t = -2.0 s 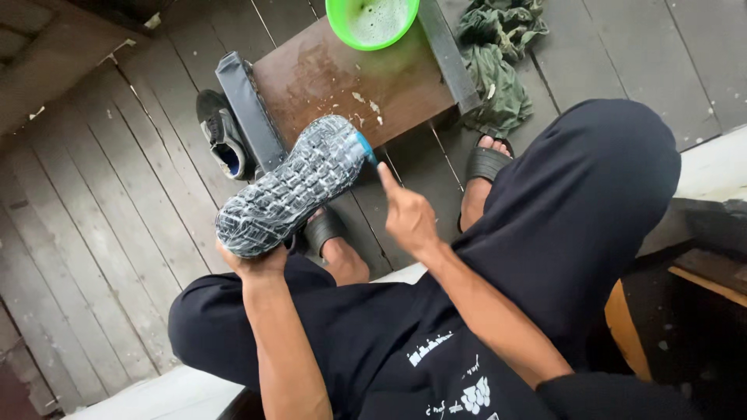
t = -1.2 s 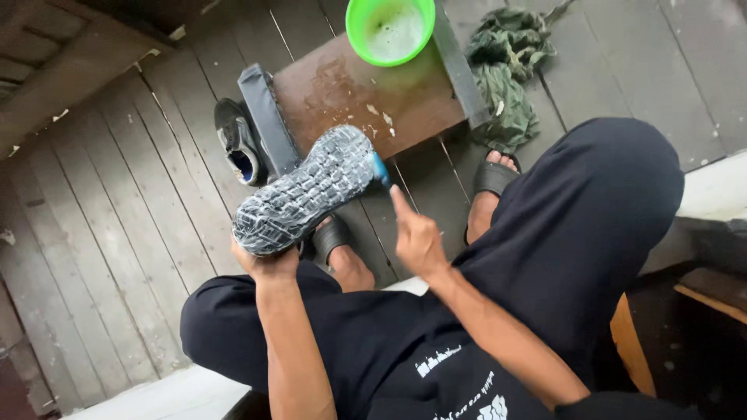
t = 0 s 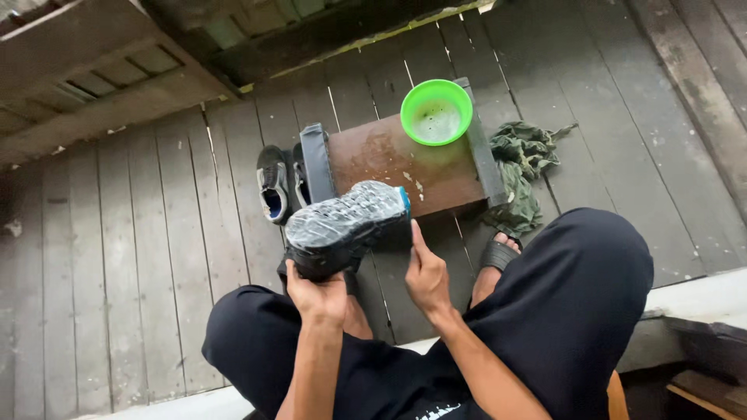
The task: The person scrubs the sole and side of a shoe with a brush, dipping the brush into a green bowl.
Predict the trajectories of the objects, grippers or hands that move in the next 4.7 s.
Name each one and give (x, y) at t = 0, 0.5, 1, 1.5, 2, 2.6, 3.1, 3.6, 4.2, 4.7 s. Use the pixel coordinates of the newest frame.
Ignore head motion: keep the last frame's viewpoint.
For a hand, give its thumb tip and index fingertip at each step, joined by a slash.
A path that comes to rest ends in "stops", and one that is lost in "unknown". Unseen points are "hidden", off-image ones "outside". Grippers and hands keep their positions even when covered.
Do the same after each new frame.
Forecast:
blue toothbrush: (411, 219) (392, 231) (406, 221) (398, 223) (396, 222) (406, 211) (371, 233) (395, 220) (409, 208) (368, 235)
left hand: (286, 253)/(302, 242) (290, 251)/(300, 242) (292, 263)/(302, 243) (284, 250)/(296, 239) (288, 254)/(308, 235) (294, 253)/(317, 235) (300, 253)/(321, 232) stops
right hand: (420, 256)/(413, 226) (405, 265)/(398, 235) (407, 258)/(409, 225) (404, 257)/(400, 227) (404, 257)/(396, 222) (411, 253)/(408, 222) (386, 268)/(373, 236) (401, 252)/(396, 221) (414, 245)/(412, 217) (378, 275)/(373, 241)

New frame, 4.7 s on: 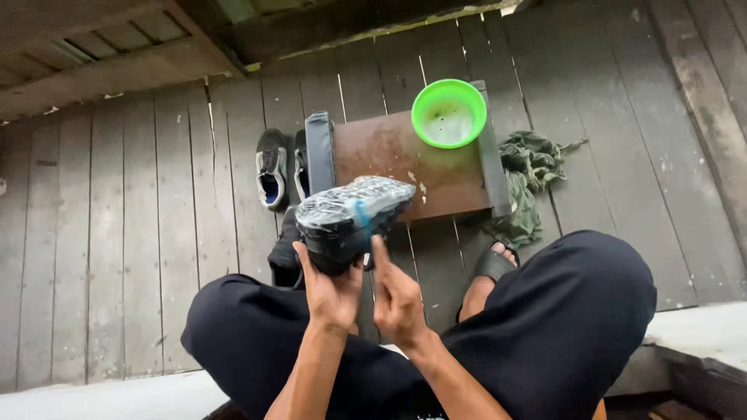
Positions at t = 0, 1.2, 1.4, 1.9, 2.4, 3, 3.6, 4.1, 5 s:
blue toothbrush: (372, 234) (393, 223) (399, 225) (391, 232) (406, 228) (412, 223) (415, 220) (409, 214) (400, 225)
left hand: (298, 244)/(325, 221) (287, 227)/(311, 223) (270, 219)/(308, 212) (278, 221)/(302, 217) (281, 223)/(299, 218) (283, 220)/(301, 218) (288, 221)/(304, 222) (292, 219)/(306, 220) (288, 225)/(306, 215)
right hand: (379, 276)/(378, 241) (408, 260)/(397, 226) (415, 255)/(405, 224) (410, 270)/(395, 238) (412, 264)/(406, 231) (418, 257)/(415, 227) (420, 252)/(417, 224) (412, 247)/(409, 218) (408, 257)/(405, 229)

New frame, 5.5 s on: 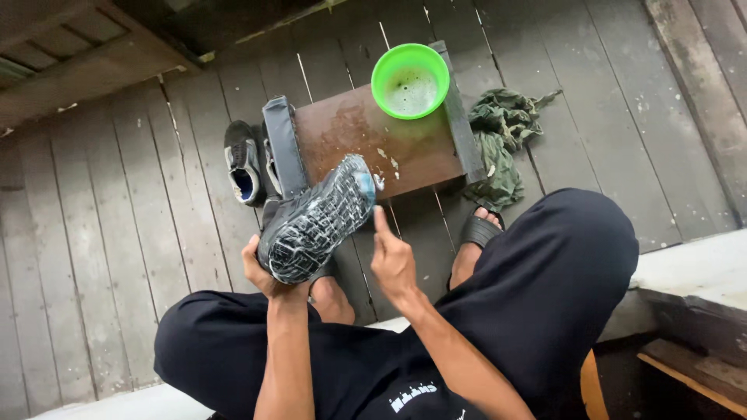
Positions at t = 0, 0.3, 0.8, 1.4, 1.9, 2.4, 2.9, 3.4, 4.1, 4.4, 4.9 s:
blue toothbrush: (376, 207) (373, 206) (381, 210) (380, 213) (371, 223) (359, 231) (378, 221) (377, 225) (361, 234) (358, 231) (374, 224)
left hand: (254, 222)/(273, 209) (254, 220)/(270, 209) (255, 218)/(269, 208) (258, 217)/(269, 210) (258, 212)/(273, 208) (262, 210)/(276, 206) (259, 208)/(273, 197) (271, 220)/(284, 208) (266, 218)/(285, 209) (265, 213)/(282, 207) (271, 218)/(276, 213)
right hand: (380, 239)/(376, 207) (378, 239)/(373, 207) (384, 244)/(384, 212) (383, 249)/(383, 220) (376, 260)/(375, 229) (368, 267)/(365, 234) (383, 257)/(382, 228) (378, 258)/(377, 228) (367, 274)/(367, 242) (364, 275)/(365, 240) (379, 259)/(378, 232)

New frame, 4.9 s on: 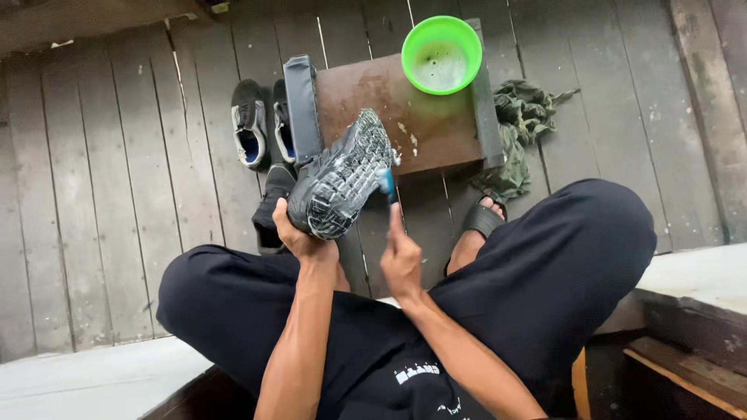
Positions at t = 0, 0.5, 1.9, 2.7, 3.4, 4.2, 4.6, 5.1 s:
blue toothbrush: (392, 202) (353, 231) (397, 189) (381, 191) (398, 184) (463, 68) (450, 77) (448, 87)
left hand: (300, 180)/(302, 177) (290, 179)/(300, 177) (292, 185)/(293, 176) (284, 184)/(304, 187) (273, 170)/(298, 186) (284, 178)/(303, 180) (280, 183)/(299, 185) (291, 179)/(310, 178)
right hand: (394, 237)/(396, 210) (367, 268)/(358, 237) (404, 221)/(400, 190) (393, 229)/(383, 200) (406, 217)/(402, 191) (471, 87)/(481, 94) (468, 87)/(476, 94) (458, 92)/(470, 98)

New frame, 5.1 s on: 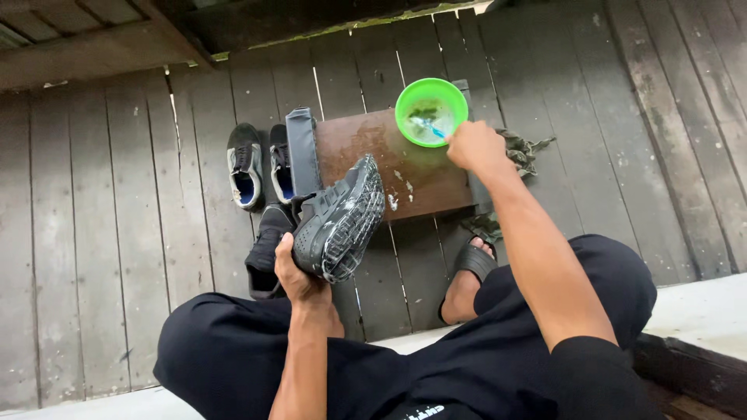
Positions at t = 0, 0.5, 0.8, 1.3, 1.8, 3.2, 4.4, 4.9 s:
black sneaker with soapy sole: (338, 219) (339, 218) (337, 222) (339, 220) (341, 222) (344, 217) (352, 216) (357, 215)
blue toothbrush: (441, 134) (441, 132) (434, 133) (435, 133) (440, 132) (455, 118) (423, 204) (399, 242)
left hand: (299, 225)/(317, 224) (291, 221)/(304, 225) (294, 222)/(311, 225) (294, 226)/(312, 224) (290, 225)/(306, 240) (301, 222)/(309, 240) (317, 225)/(319, 239) (320, 227)/(321, 242)
right hand: (451, 140)/(462, 145) (451, 138)/(463, 143) (448, 144)/(458, 147) (447, 144)/(459, 149) (450, 148)/(462, 151) (468, 140)/(473, 146) (449, 228)/(444, 230) (421, 254)/(418, 263)

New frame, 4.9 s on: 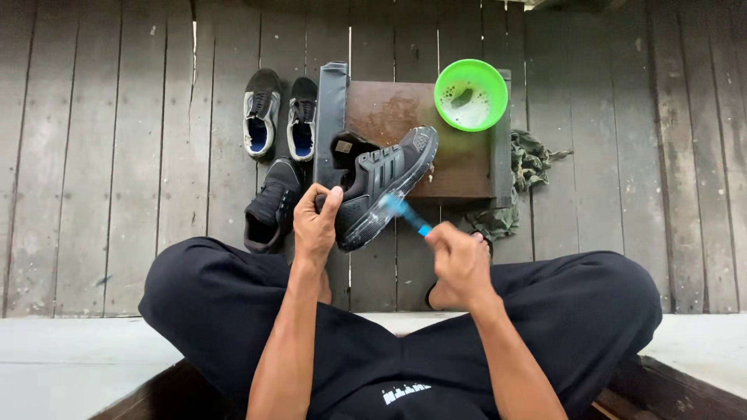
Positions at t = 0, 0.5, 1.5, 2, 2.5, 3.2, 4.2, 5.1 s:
blue toothbrush: (416, 220) (401, 232) (436, 211) (450, 205) (411, 225) (392, 244) (424, 211) (418, 197)
left hand: (340, 190)/(337, 205) (339, 188)/(336, 203) (344, 196)/(341, 209) (351, 199)/(346, 209) (346, 197)/(342, 211) (347, 197)/(344, 212) (355, 211)/(341, 224) (361, 219)/(354, 213)
right hand: (435, 236)/(429, 244) (419, 249)/(422, 258) (449, 231)/(451, 244) (460, 227)/(464, 241) (429, 237)/(433, 253) (416, 253)/(421, 266) (440, 226)/(447, 239) (430, 216)/(435, 226)

